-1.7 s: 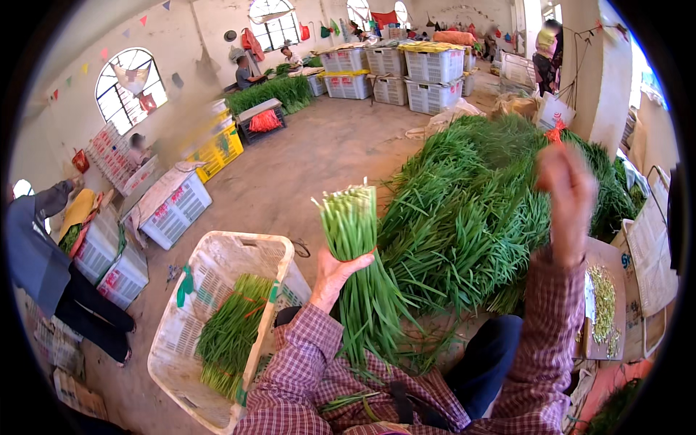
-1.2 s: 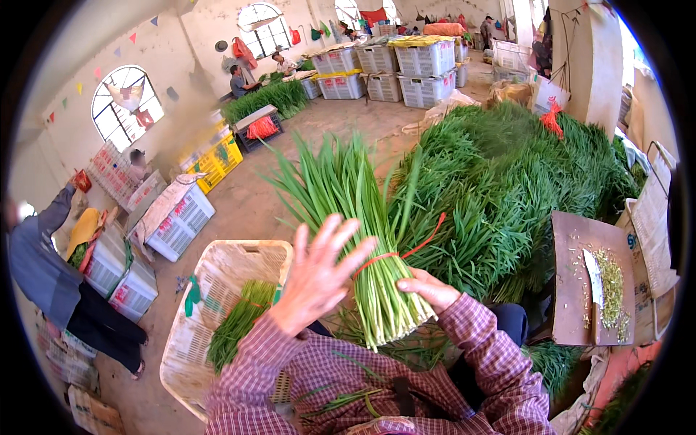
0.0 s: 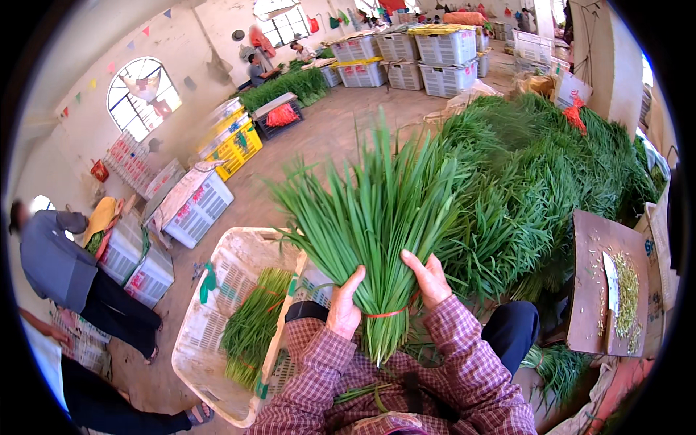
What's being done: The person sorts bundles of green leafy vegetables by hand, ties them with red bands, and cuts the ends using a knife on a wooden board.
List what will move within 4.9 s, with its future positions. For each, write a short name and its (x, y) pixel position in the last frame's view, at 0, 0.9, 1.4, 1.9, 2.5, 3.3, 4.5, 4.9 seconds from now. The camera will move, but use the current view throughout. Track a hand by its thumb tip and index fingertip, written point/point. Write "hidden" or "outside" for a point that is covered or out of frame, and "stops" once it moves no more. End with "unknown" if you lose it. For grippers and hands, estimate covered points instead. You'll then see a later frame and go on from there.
bundle of green leafy vegetables tied with red band: (381, 261) (373, 257) (350, 288) (397, 328) (381, 322) (386, 325) (394, 328) (381, 280)
left hand: (360, 269)/(358, 257) (330, 280)/(328, 269) (355, 277)/(337, 258) (383, 305)/(394, 294) (372, 298)/(386, 285) (380, 306)/(390, 288) (384, 307)/(397, 290) (395, 281)/(373, 247)
right hand: (402, 255)/(404, 243) (379, 277)/(390, 236) (369, 308)/(363, 256) (367, 230)/(377, 228) (362, 247)/(370, 239) (380, 201)/(380, 203) (410, 218)/(412, 205) (377, 258)/(393, 213)

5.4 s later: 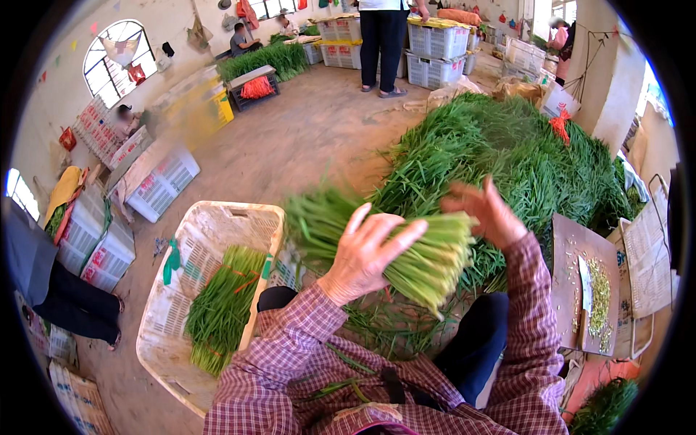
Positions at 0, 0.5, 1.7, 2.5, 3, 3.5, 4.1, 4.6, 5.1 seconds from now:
bundle of green leafy vegetables tied with red band: (381, 248) (391, 253) (325, 222) (201, 254) (241, 325) (254, 326) (233, 294) stops
white plastic basket with green patches: (215, 299) (215, 299) (215, 299) (215, 299) (215, 299) (215, 299) (241, 269) (232, 275) (242, 258)
left hand: (404, 267)/(422, 222) (423, 286)/(453, 241) (178, 248)/(158, 200) (214, 265)/(217, 249) (244, 361)/(241, 348) (257, 366)/(264, 369) (264, 304)/(260, 304) (262, 322)/(254, 311) (265, 342)/(253, 343)
right hand: (489, 174)/(447, 190) (478, 246)/(442, 251) (364, 223)/(343, 164) (252, 226)/(210, 207) (354, 253)/(333, 229) (362, 279)/(356, 261) (458, 295)/(461, 278) (426, 266)/(424, 250) (384, 285)/(379, 276)

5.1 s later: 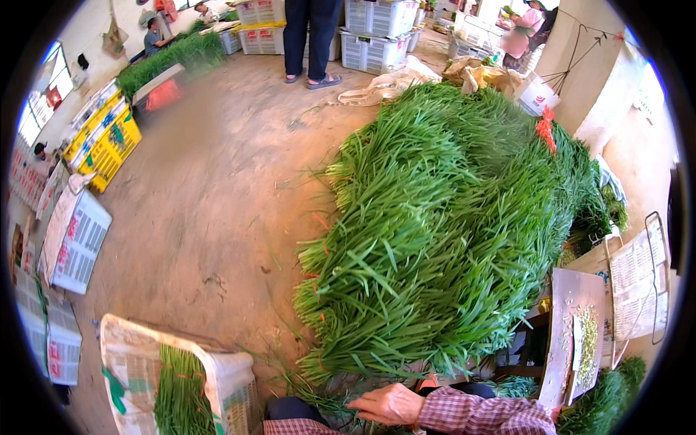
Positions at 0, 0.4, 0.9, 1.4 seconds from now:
left hand: outside outside outside/(374, 432) (239, 378)/(255, 351)
right hand: (358, 416)/(349, 405) (371, 421)/(368, 413) (413, 427)/(414, 417) (427, 278)/(431, 270)

